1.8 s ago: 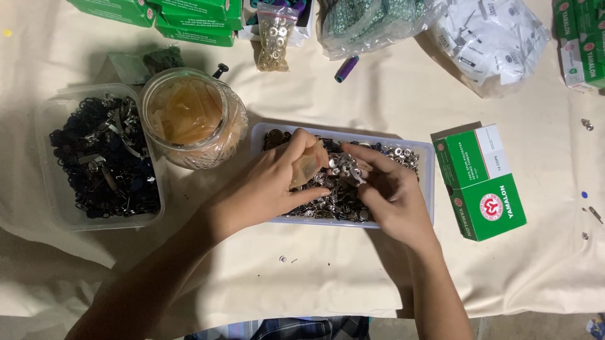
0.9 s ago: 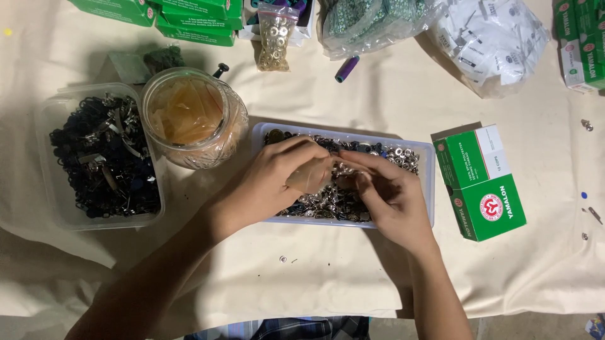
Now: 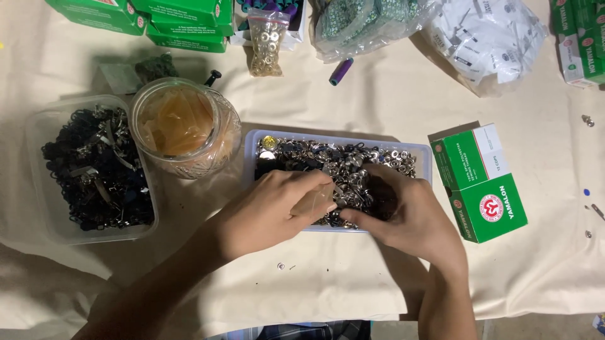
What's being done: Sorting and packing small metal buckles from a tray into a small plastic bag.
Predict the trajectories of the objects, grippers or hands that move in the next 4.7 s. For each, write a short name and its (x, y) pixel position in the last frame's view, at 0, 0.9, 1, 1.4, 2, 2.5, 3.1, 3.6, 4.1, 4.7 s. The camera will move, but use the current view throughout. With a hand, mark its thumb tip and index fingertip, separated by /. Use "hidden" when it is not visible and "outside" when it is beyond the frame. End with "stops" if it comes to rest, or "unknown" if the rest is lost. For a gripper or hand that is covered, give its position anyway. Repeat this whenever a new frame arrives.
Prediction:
small translucent plastic bag: (315, 201) (298, 180) (299, 179) (299, 181) (301, 184) (297, 185) (296, 180) (303, 189) (303, 194) (307, 198)
left hand: (331, 206)/(326, 194) (316, 183)/(326, 162) (312, 186)/(327, 155) (318, 180)/(330, 170) (319, 187)/(324, 177) (317, 184)/(321, 177) (315, 180)/(325, 172) (313, 186)/(325, 183) (317, 193)/(327, 185) (310, 196)/(327, 190)
right hand: (343, 217)/(360, 171) (346, 196)/(338, 167) (347, 188)/(339, 163) (342, 188)/(338, 166) (335, 196)/(335, 172) (347, 194)/(338, 172) (336, 201)/(334, 192) (329, 196)/(329, 192) (354, 187)/(340, 185) (337, 199)/(332, 189)

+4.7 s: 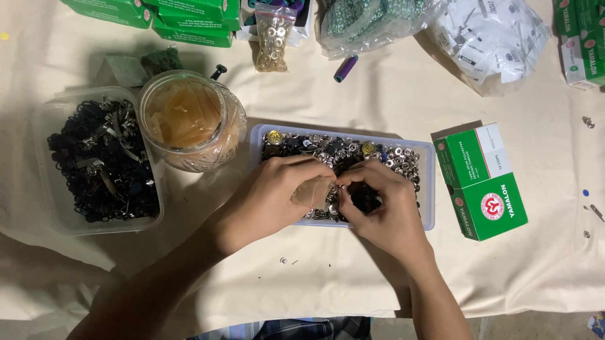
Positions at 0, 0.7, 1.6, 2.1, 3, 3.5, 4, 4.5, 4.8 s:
small translucent plastic bag: (311, 193) (311, 195) (302, 180) (298, 178) (308, 190) (318, 200) (317, 202) (312, 193) (311, 193)
left hand: (315, 191)/(331, 185) (323, 191)/(337, 186) (323, 180)/(334, 173) (325, 178)/(336, 168) (329, 197)/(342, 155) (334, 198)/(337, 188) (336, 198)/(330, 192) (330, 193)/(315, 187) (319, 190)/(321, 187)
right hand: (341, 194)/(336, 184) (336, 189)/(340, 185) (341, 192)/(339, 181) (352, 180)/(348, 175) (339, 185)/(336, 180) (350, 205)/(345, 204) (348, 204)/(335, 200) (339, 217)/(337, 200) (338, 190)/(339, 189)

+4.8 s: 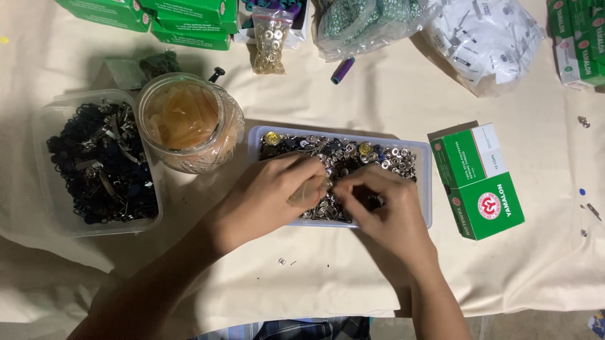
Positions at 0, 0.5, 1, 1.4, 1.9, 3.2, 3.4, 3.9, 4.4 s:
small translucent plastic bag: (308, 193) (304, 171) (306, 177) (306, 173) (303, 171) (302, 172) (303, 178) (305, 174) (299, 167)
small round metal fastener: hidden hidden hidden (337, 103) (357, 59) stops
left hand: (317, 191)/(318, 187) (290, 173)/(300, 147) (304, 176)/(326, 145) (321, 180)/(331, 146) (315, 184)/(329, 149) (310, 174)/(328, 138) (310, 181)/(330, 139) (319, 175)/(334, 136) (312, 168)/(324, 130)
right hand: (335, 190)/(336, 188) (364, 167)/(358, 159) (326, 211)/(345, 157) (335, 207)/(344, 166) (347, 189)/(346, 163) (336, 186)/(331, 172) (347, 179)/(334, 171) (333, 191)/(331, 167) (331, 189)/(322, 164)

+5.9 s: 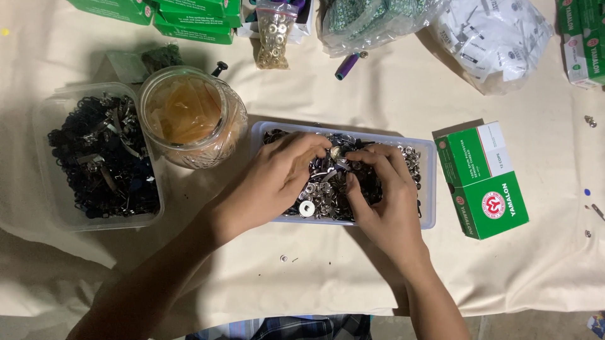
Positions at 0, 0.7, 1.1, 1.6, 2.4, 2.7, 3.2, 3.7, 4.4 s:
small translucent plastic bag: (304, 161) (315, 184) (306, 171) (305, 171) (308, 172) (315, 184) (312, 187) (318, 193) (293, 151)
left hand: (305, 163)/(331, 144) (325, 198)/(325, 180) (316, 174)/(329, 162) (321, 183)/(328, 163) (328, 173)/(336, 160) (339, 198)/(340, 171) (335, 183)/(341, 178) (337, 197)/(334, 178) (306, 161)/(303, 123)
right hand: (353, 176)/(348, 155) (336, 200)/(343, 163) (347, 185)/(345, 162) (353, 188)/(344, 162) (351, 183)/(350, 164) (343, 186)/(345, 174) (342, 184)/(344, 176) (345, 195)/(346, 193) (367, 171)/(353, 167)

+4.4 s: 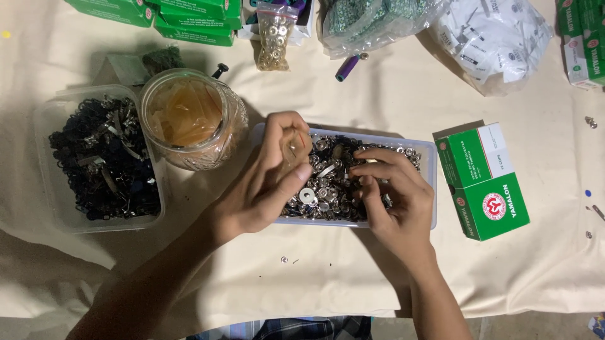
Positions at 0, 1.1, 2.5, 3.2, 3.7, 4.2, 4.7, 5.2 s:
small translucent plastic bag: (294, 153) (311, 168) (307, 161) (309, 170) (309, 169) (310, 166) (318, 177) (320, 162)
left hand: (307, 164)/(304, 125) (333, 181)/(328, 153) (328, 171)/(325, 136) (319, 179)/(324, 149) (321, 190)/(325, 150) (332, 187)/(312, 150) (338, 193)/(335, 162) (334, 177)/(329, 150)
right hand: (367, 173)/(353, 169) (335, 187)/(333, 179) (341, 182)/(339, 164) (354, 176)/(342, 169) (330, 193)/(328, 183) (335, 191)/(334, 184) (360, 177)/(351, 165) (326, 197)/(341, 161)

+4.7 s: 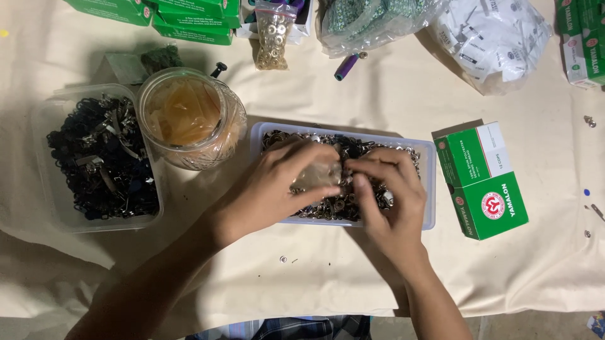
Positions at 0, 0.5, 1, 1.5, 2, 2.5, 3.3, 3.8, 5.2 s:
small translucent plastic bag: (318, 176) (320, 161) (315, 165) (307, 153) (301, 148) (281, 143) (289, 150) (287, 140) (287, 149)
left hand: (337, 191)/(334, 160) (333, 175)/(329, 149) (332, 179)/(336, 150) (323, 167)/(324, 130) (316, 160)/(320, 121) (291, 131)/(296, 122) (309, 150)/(313, 139) (280, 146)/(293, 116) (309, 161)/(316, 133)
right hand: (360, 175)/(351, 164) (326, 196)/(340, 159) (336, 183)/(340, 165) (356, 172)/(356, 139) (359, 169)/(355, 150) (347, 184)/(337, 171) (343, 184)/(332, 178) (327, 193)/(329, 187) (324, 157)/(313, 149)

